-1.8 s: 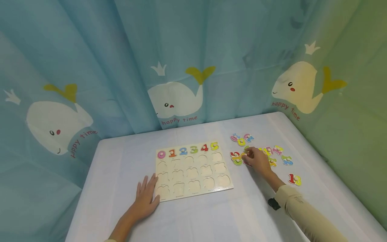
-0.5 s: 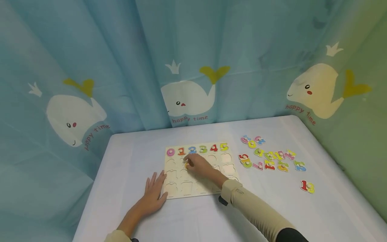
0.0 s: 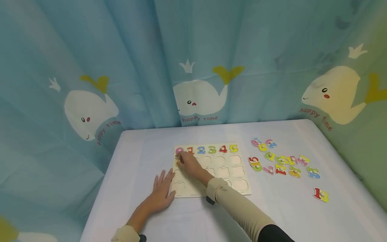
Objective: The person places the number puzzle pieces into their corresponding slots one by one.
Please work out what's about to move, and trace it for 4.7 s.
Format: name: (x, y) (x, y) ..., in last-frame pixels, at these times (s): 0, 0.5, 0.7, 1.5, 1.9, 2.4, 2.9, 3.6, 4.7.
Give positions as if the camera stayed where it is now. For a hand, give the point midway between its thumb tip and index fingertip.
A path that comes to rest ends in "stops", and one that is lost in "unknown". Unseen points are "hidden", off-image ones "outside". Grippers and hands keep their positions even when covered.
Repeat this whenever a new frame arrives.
pink number 7 puzzle piece: (268, 170) (268, 170) (268, 170) (268, 170) (268, 170) (267, 166) (226, 160) (196, 160) (192, 161)
right hand: (176, 160) (177, 160) (177, 160) (248, 155) (270, 166) (265, 163) (225, 159) (193, 159) (190, 159)

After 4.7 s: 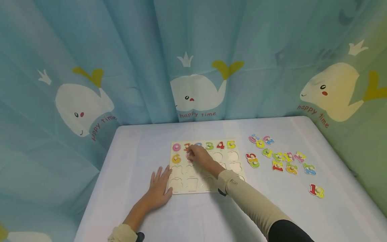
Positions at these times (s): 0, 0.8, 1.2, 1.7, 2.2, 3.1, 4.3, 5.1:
yellow number 8 puzzle piece: (260, 144) (260, 144) (260, 144) (260, 144) (260, 144) (244, 147) (213, 154) (203, 159)
right hand: (187, 155) (206, 153) (236, 146) (272, 145) (263, 142) (245, 144) (212, 152) (202, 157)

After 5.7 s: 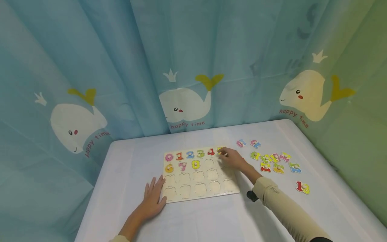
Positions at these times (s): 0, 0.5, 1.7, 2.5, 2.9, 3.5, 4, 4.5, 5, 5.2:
green number 9 puzzle piece: (243, 167) (243, 167) (245, 163) (210, 162) stops
right hand: (219, 154) (252, 145) (246, 161) (209, 160) (206, 161) (216, 154) (242, 146) (250, 146) (261, 150) (264, 150)

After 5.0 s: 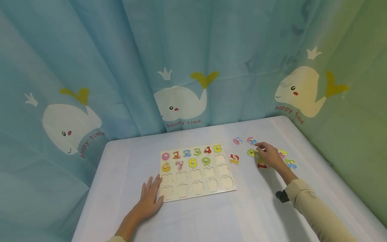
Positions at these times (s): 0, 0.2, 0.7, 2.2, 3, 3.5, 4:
blue and pink number 10 puzzle piece: (238, 141) (238, 141) (238, 141) (237, 141) (227, 144) (220, 159) (219, 159)
right hand: (257, 147) (261, 147) (258, 149) (239, 139) (227, 143) (219, 156) (218, 157)

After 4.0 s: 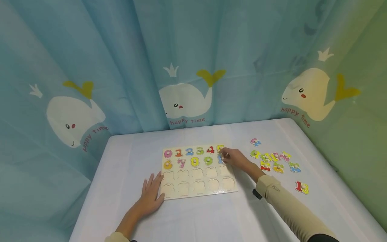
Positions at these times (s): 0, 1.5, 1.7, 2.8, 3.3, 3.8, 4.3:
yellow and red number 11 puzzle piece: (265, 167) (265, 167) (265, 167) (265, 167) (265, 167) (265, 166) (243, 163)
right hand: (221, 157) (286, 152) (287, 153) (273, 153) (274, 151) (265, 164) (243, 162)

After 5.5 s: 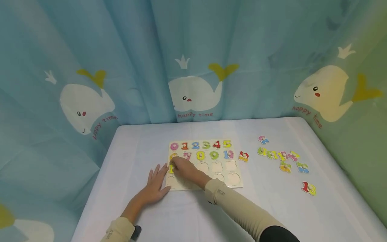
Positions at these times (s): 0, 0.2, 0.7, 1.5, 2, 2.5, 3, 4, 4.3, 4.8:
green and blue number 12 puzzle piece: (303, 168) (303, 168) (303, 168) (303, 168) (303, 168) (303, 168) (302, 165) (301, 161) (271, 156) (228, 160)
right hand: (172, 167) (173, 165) (201, 158) (244, 156) (249, 159) (259, 160) (291, 159) (302, 161) (272, 155) (228, 159)

